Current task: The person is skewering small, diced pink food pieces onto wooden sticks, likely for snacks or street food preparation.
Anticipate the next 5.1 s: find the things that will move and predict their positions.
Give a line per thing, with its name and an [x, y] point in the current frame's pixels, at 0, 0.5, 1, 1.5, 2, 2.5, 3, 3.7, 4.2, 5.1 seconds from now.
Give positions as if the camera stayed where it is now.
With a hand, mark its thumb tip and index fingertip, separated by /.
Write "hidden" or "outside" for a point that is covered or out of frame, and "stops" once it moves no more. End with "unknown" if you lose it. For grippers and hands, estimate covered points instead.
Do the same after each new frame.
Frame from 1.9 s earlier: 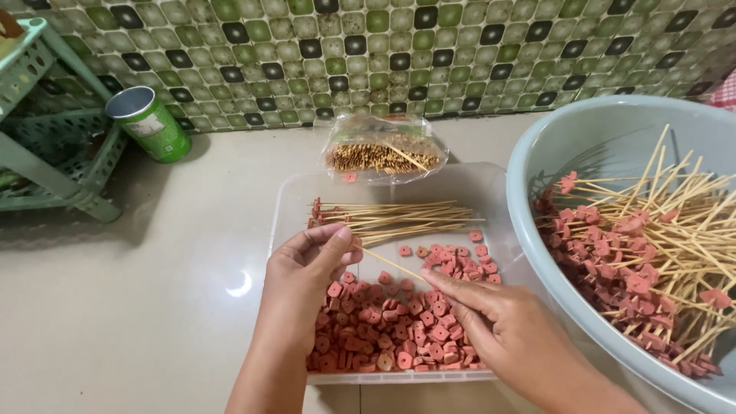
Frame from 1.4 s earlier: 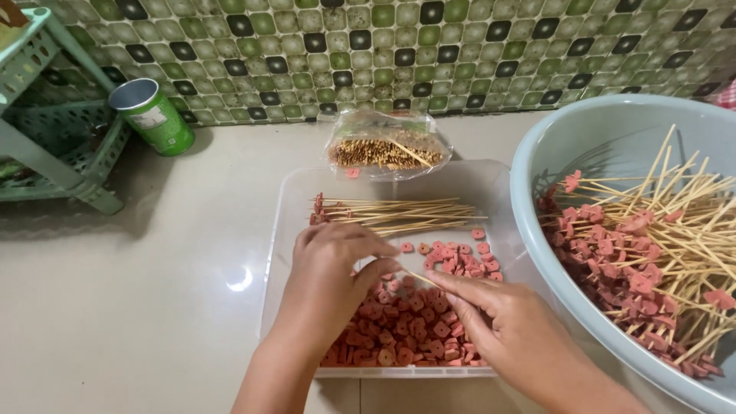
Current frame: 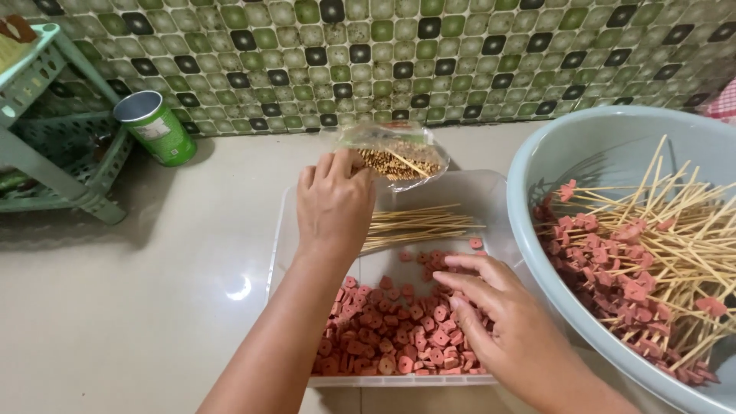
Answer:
wooden skewer: hidden hidden hidden [409, 202] [430, 226] [436, 242] [420, 269] [420, 272] [417, 276] [409, 278]
left hand: [367, 176]/[363, 184] [360, 176]/[365, 177] [375, 167]/[376, 175] [451, 256]/[465, 243] [501, 319]/[498, 313] [467, 291]/[451, 291] [399, 338]/[398, 293] [392, 303]/[392, 296] [361, 267]/[364, 233] [349, 245]/[343, 229]
right hand: [453, 300]/[432, 278] [453, 300]/[431, 278] [453, 302]/[432, 280] [457, 260]/[444, 262] [448, 250]/[420, 233] [461, 287]/[441, 268] [467, 301]/[442, 288] [471, 302]/[442, 289] [469, 307]/[440, 288] [467, 315]/[433, 281]

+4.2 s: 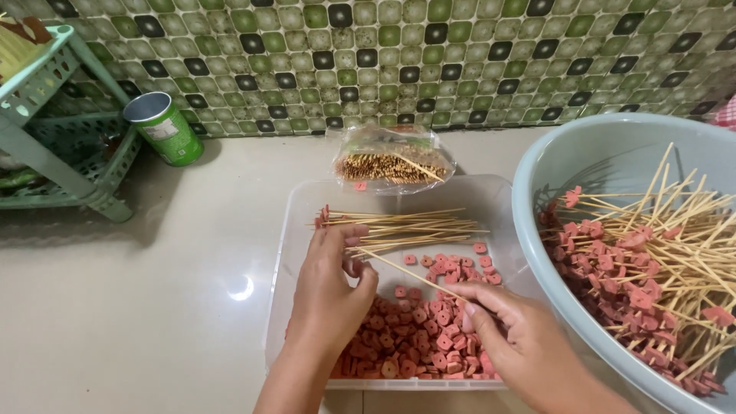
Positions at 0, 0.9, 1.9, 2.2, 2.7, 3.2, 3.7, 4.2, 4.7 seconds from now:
wooden skewer: [421, 278] [412, 280] [412, 276] [412, 278] [410, 276] [410, 280] [421, 300] [400, 236] hidden
pink food slice: hidden [350, 246] [360, 250] [362, 255] [357, 251] [364, 262] hidden hidden hidden
left hand: [365, 268]/[368, 234] [353, 246]/[348, 230] [355, 243]/[350, 227] [363, 251]/[340, 220] [359, 249]/[335, 219] [360, 246]/[353, 228] [393, 287]/[394, 287] [320, 227]/[333, 248] [334, 227]/[346, 223]
right hand: [472, 311]/[443, 290] [470, 319]/[436, 283] [471, 319]/[437, 282] [471, 319]/[437, 281] [471, 319]/[435, 280] [468, 321]/[436, 281] [465, 320]/[433, 292] [462, 309]/[444, 267] [458, 311]/[441, 282]

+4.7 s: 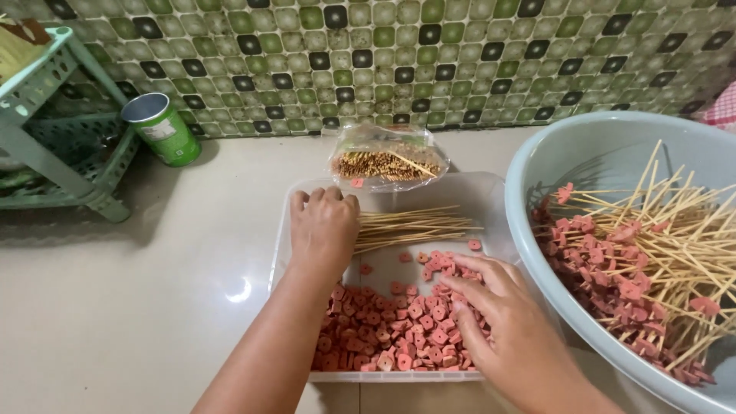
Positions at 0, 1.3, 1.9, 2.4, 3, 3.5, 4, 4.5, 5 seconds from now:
left hand: [333, 227]/[345, 222] [358, 183]/[359, 179] [360, 168]/[358, 175] [358, 176]/[360, 168] [356, 169]/[359, 172] [361, 166]/[358, 171] [374, 171]/[378, 181] [359, 169]/[363, 163] [362, 169]/[368, 161]
right hand: [456, 306]/[439, 278] [455, 308]/[438, 292] [457, 309]/[439, 291] [459, 310]/[441, 294] [459, 311]/[443, 299] [464, 313]/[449, 306] [461, 310]/[447, 303] [460, 311]/[445, 301] [454, 309]/[441, 297]

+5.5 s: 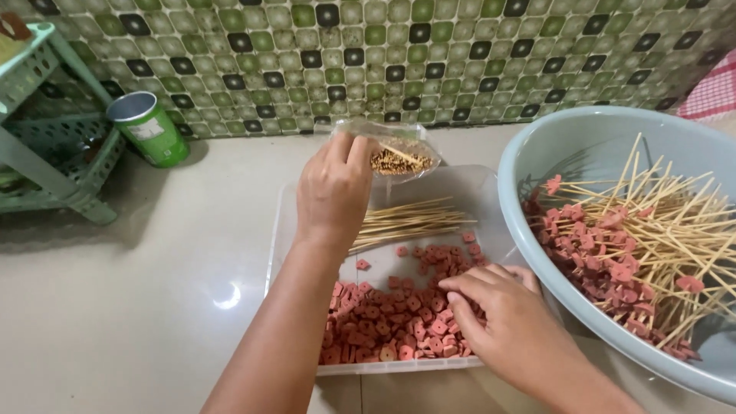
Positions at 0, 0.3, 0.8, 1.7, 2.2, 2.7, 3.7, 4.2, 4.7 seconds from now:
wooden skewer: hidden hidden [291, 160] [411, 213] [401, 263] [415, 252] [406, 257] [410, 263] [413, 266]
pink food slice: hidden hidden hidden hidden hidden hidden [342, 234] [354, 245] [357, 254]
left hand: [358, 156]/[367, 149] [355, 146]/[373, 137] [194, 171]/[173, 146] [342, 244]/[349, 227] [367, 297]/[379, 298] [372, 279]/[376, 265] [341, 236]/[335, 221] [353, 244]/[350, 234] [370, 255]/[363, 233]
right hand: [454, 298]/[441, 290] [456, 300]/[449, 296] [454, 287]/[433, 259] [497, 266]/[455, 233] [482, 292]/[447, 270] [472, 288]/[442, 263] [468, 288]/[438, 262] stops

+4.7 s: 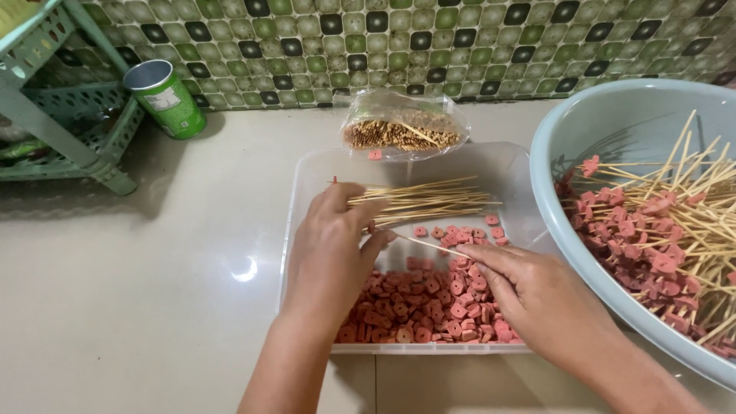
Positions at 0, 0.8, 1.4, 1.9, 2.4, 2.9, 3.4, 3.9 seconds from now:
wooden skewer: [432, 245] [407, 201] hidden hidden hidden hidden hidden hidden
wooden skewer: [416, 132] [416, 132] [416, 132] [416, 132] [416, 132] [416, 132] [423, 147] [461, 203]
left hand: [387, 232]/[381, 209] [342, 195]/[350, 196] [381, 158]/[369, 162] [374, 150]/[369, 162] [375, 157]/[364, 156] [381, 157]/[381, 157] [420, 162]/[432, 153] [469, 263]/[480, 255]
right hand: [487, 272]/[459, 245] [481, 271]/[460, 232] [477, 268]/[457, 239] [476, 270]/[460, 243] [475, 272]/[459, 248] [475, 271]/[459, 248] [475, 271]/[464, 255] [495, 255]/[478, 239]

